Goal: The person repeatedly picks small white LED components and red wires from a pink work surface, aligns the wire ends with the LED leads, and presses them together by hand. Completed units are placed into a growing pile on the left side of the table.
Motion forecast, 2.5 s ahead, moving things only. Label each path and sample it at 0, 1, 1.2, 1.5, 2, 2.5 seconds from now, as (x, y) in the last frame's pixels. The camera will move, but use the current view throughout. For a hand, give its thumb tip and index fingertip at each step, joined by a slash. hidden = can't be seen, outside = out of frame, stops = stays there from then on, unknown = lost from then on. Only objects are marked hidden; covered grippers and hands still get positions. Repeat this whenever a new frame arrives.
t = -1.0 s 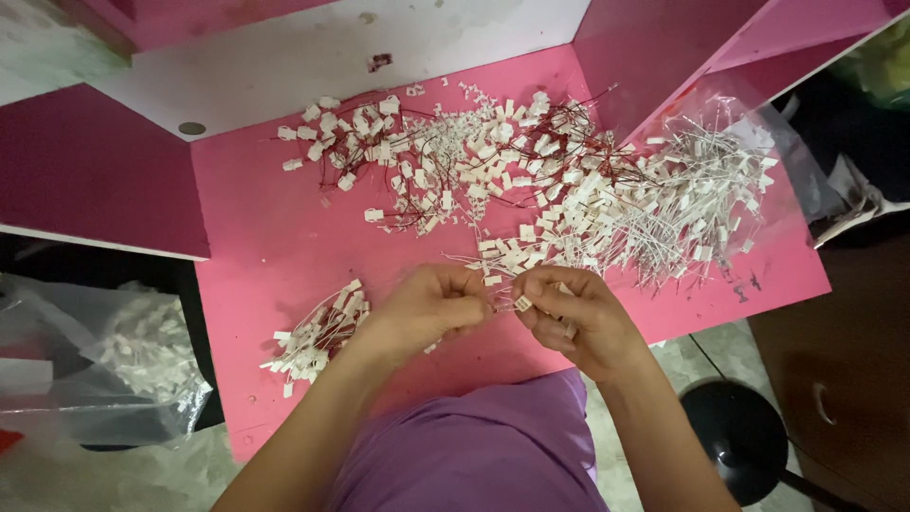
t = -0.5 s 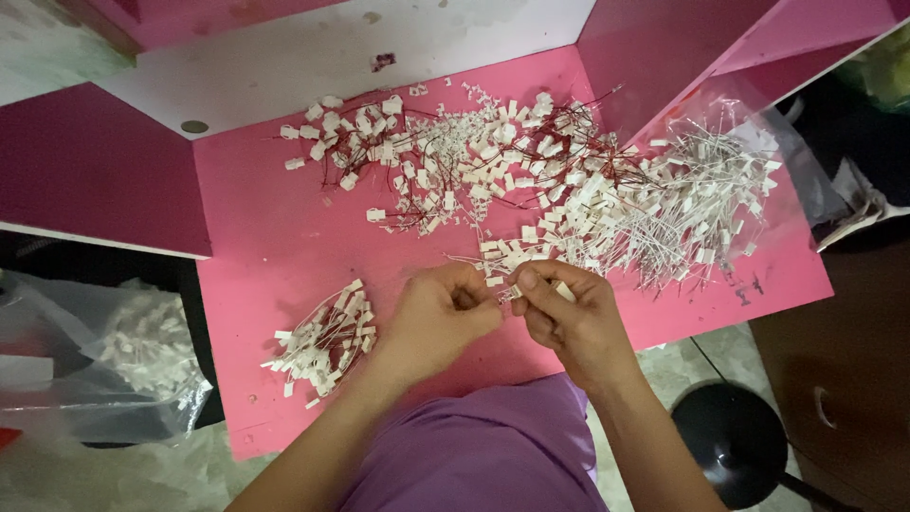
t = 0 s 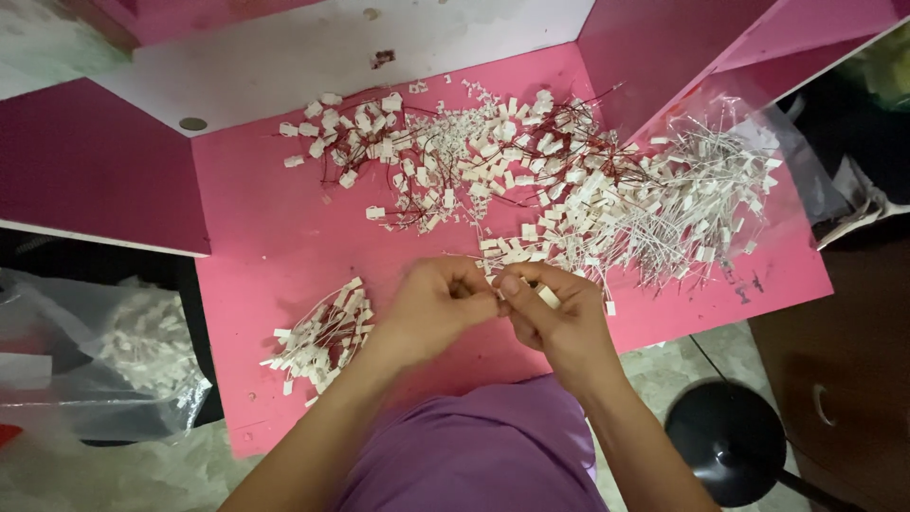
red wire with white connector: (496, 294) (479, 286) (486, 313) (483, 302) (477, 286) (495, 284)
white LED component with white leads: (537, 293) (537, 284) (533, 290) (526, 288) (500, 261) (507, 272)
tiny white plastic piece: hidden hidden hidden hidden (487, 245) (503, 258)
left hand: (497, 302)/(484, 306) (431, 251)/(436, 248) (432, 236)/(432, 233) (451, 214)/(452, 210) (484, 252)/(486, 247) (498, 269)/(503, 261)
right hand: (512, 281)/(498, 282) (549, 271)/(538, 276) (545, 277)/(534, 285) (537, 274)/(523, 277) (507, 265)/(495, 254) (506, 268)/(496, 254)

